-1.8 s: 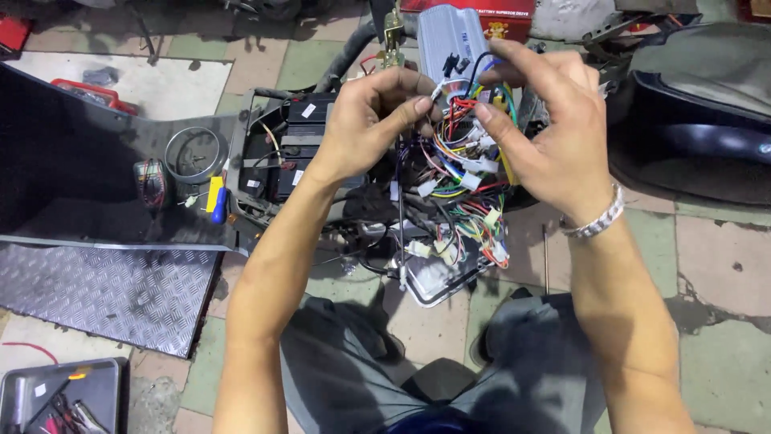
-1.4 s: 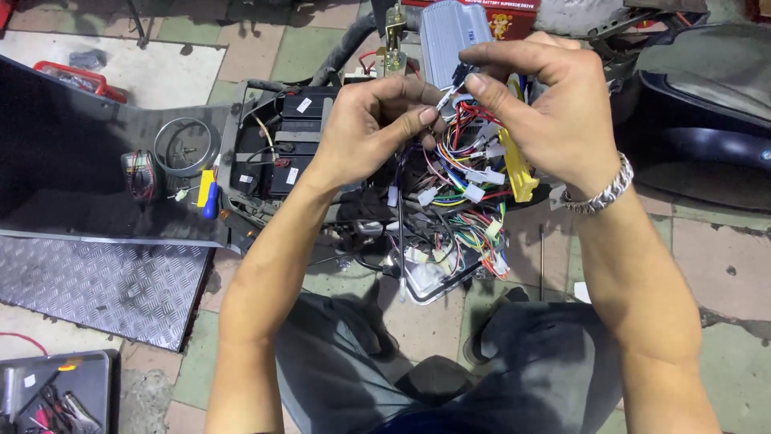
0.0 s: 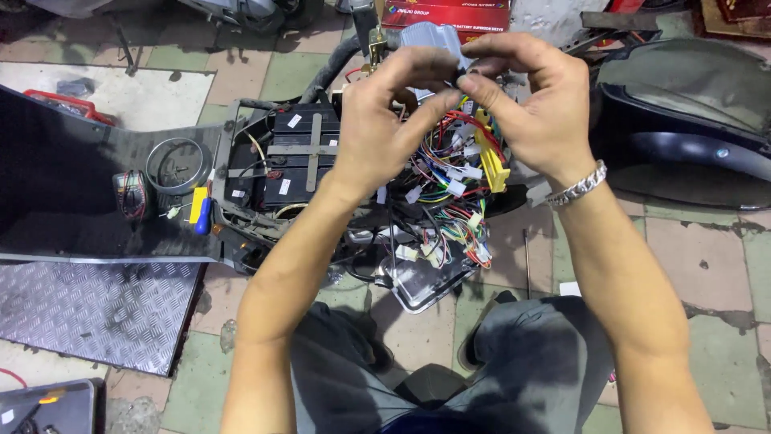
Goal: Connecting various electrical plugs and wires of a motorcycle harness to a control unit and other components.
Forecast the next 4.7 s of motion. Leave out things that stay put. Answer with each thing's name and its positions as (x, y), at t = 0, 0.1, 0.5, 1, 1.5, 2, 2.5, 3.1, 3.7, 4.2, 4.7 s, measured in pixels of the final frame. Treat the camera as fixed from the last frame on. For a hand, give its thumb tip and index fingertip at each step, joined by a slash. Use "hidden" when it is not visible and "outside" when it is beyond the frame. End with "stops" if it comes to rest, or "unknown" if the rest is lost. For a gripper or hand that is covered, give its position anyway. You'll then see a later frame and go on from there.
multicolored controller wires with small plugs: (448, 145) (449, 143) (443, 148) (446, 145) (456, 153) (469, 154) (467, 157) (465, 160) (466, 161) (479, 154) (476, 175)
left hand: (454, 106)/(449, 56) (452, 98)/(448, 67) (427, 110)/(427, 85) (424, 122)/(428, 105) (438, 137)/(440, 121) (455, 119)/(456, 118) (449, 124)/(442, 137) (449, 128)/(447, 138) (451, 133)/(444, 141) (445, 114)/(450, 118) (401, 214)/(394, 204)
right hand: (463, 86)/(470, 51) (462, 91)/(472, 60) (457, 103)/(457, 78) (455, 112)/(446, 103) (458, 123)/(458, 112) (480, 125)/(478, 110) (473, 134)/(472, 116) (472, 138)/(472, 122) (479, 142)/(472, 124) (509, 128)/(510, 115) (571, 248)/(583, 236)

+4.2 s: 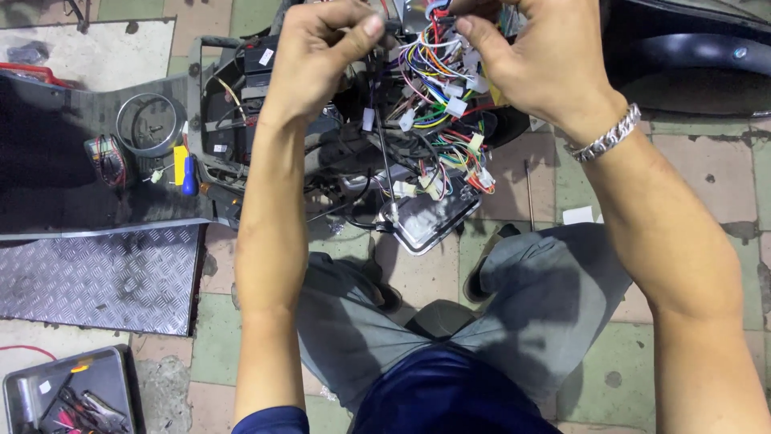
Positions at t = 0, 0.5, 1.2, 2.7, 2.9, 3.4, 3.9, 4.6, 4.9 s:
wiring harness bundle with white and orange plugs: (455, 164) (455, 164) (452, 198) (439, 169) (438, 169) (436, 171) (433, 167) (443, 184) (443, 184)
multicolored controller wires with small plugs: (434, 70) (432, 97) (432, 97) (444, 84) (441, 83) (433, 82) (435, 79) (466, 89) (448, 94)
left hand: (385, 26)/(393, 31) (357, 161)/(346, 150) (447, 240)/(428, 223) (431, 120)/(437, 106) (423, 135)/(438, 104) (426, 142)/(436, 117) (424, 143)/(425, 124) (461, 100)/(456, 83) (432, 99)/(429, 84)
right hand: (466, 29)/(464, 10) (554, 161)/(566, 145) (451, 233)/(444, 217) (450, 130)/(462, 112) (452, 130)/(457, 115) (450, 136)/(449, 132) (442, 127)/(440, 129) (517, 143)/(521, 125) (465, 116)/(469, 80)

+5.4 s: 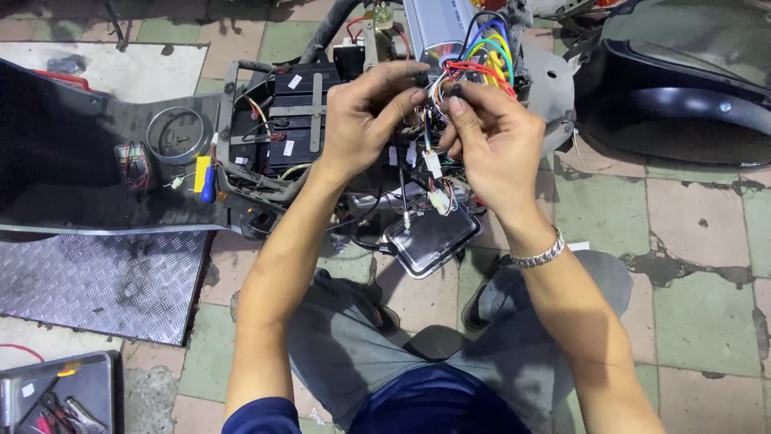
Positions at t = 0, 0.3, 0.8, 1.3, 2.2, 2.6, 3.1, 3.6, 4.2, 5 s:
multicolored controller wires with small plugs: (438, 96) (446, 103) (451, 101) (448, 102) (453, 98) stops
left hand: (424, 99)/(425, 68) (429, 104)/(444, 84) (430, 115)/(447, 100) (432, 121)/(448, 108) (445, 108)/(437, 109) (445, 109)/(438, 109) (447, 110)/(439, 110) (444, 110)/(437, 112) (416, 81)/(411, 70) (368, 216)/(366, 211)
right hand: (452, 105)/(449, 88) (463, 111)/(455, 102) (464, 119)/(459, 119) (462, 119)/(459, 123) (459, 110)/(461, 114) (461, 111)/(461, 114) (462, 111)/(462, 114) (461, 110)/(458, 113) (487, 121)/(486, 91) outside

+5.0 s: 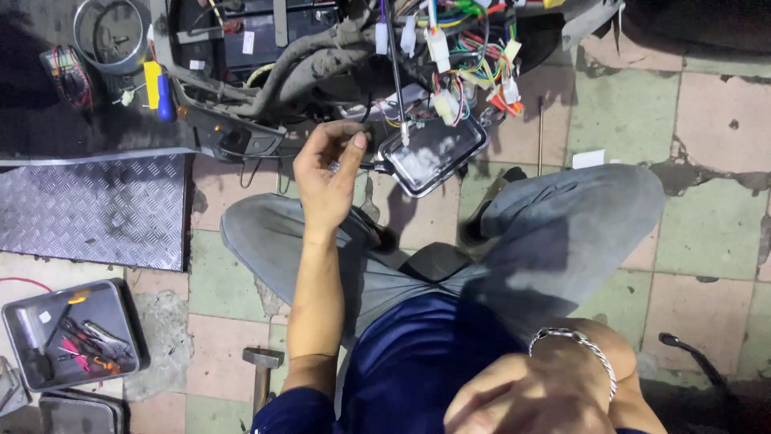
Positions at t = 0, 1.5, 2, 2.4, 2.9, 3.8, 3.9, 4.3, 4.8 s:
wiring harness bundle with white and orange plugs: (478, 80) (490, 89) (499, 89) (509, 85) (505, 90) (505, 93) (505, 94) (510, 88) (506, 87)
left hand: (362, 136)/(359, 130) (449, 150)/(437, 129) (461, 135)/(454, 127) (463, 133)/(455, 126) (455, 134)/(447, 132) (448, 133)/(443, 133) (448, 141)/(445, 139) (427, 127)/(424, 114) (461, 128)/(453, 125)
right hand: outside (464, 141)/(462, 134) (478, 137)/(476, 124) (477, 110)/(483, 99) (465, 112)/(475, 105) (456, 118)/(475, 97) (462, 114)/(480, 94) (473, 101)/(490, 85) (467, 102)/(481, 90)

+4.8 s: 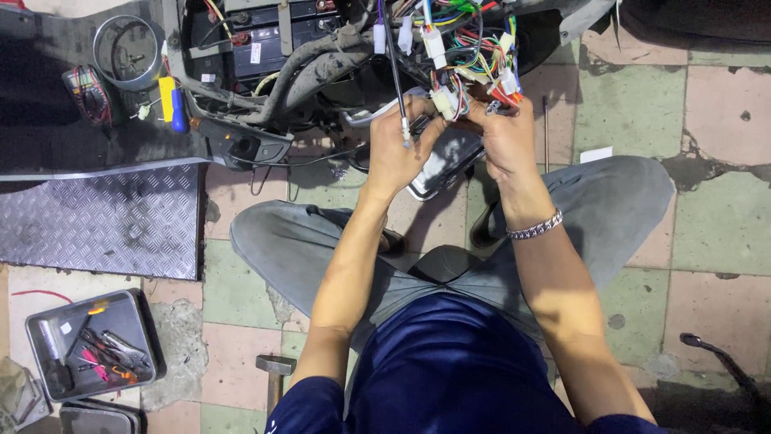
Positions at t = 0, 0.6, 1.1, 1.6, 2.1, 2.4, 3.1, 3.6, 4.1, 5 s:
silver ribbed control unit: hidden hidden hidden hidden hidden hidden hidden outside (463, 265) (427, 242)
wiring harness bundle with white and orange plugs: (477, 77) (485, 75) (477, 75) (493, 76) (491, 76) (490, 82) (489, 84) (446, 80) stops
left hand: (445, 121)/(437, 119) (433, 122)/(427, 109) (446, 126)/(442, 112) (443, 184)/(435, 173) (424, 163)/(418, 150) (363, 118)/(370, 106) unknown
right hand: (451, 95)/(465, 82) (477, 88)/(479, 78) (471, 91)/(475, 77) (488, 90)/(494, 85) (495, 100)/(508, 96) (492, 105)/(504, 97) (481, 111)/(494, 96) (552, 95)/(570, 62) (467, 292)/(482, 226) (445, 247)/(483, 201)

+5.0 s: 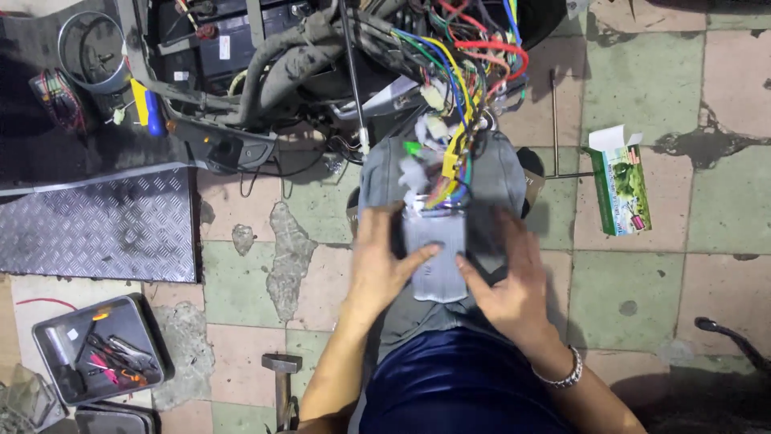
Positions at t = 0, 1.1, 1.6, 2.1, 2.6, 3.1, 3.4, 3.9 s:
yellow terminal block: (454, 153) (454, 153) (455, 78) (454, 87) (429, 116) stops
wiring harness bundle with white and orange plugs: (441, 102) (420, 77) (422, 81) (405, 90) (415, 92) (408, 109) (401, 108) (410, 112)
left hand: (440, 250)/(404, 204) (390, 95)/(377, 68) (382, 107)/(387, 86) (364, 115)/(362, 101) (377, 122)/(370, 96) (379, 150)/(375, 103) (379, 152)/(377, 124) (387, 137)/(382, 124)
right hand: (455, 256)/(496, 208) (463, 120)/(486, 49) (476, 121)/(490, 50) (476, 125)/(489, 56) (462, 131)/(480, 67) (392, 218)/(409, 141) (386, 222)/(405, 145) (430, 172)/(425, 156)

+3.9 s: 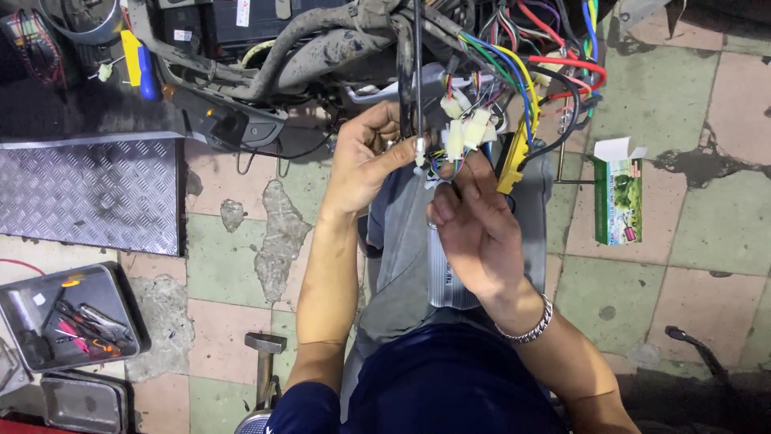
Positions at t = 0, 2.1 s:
wiring harness bundle with white and orange plugs: (466, 124) (481, 101)
right hand: (473, 190)/(468, 171) (447, 231)/(441, 207)

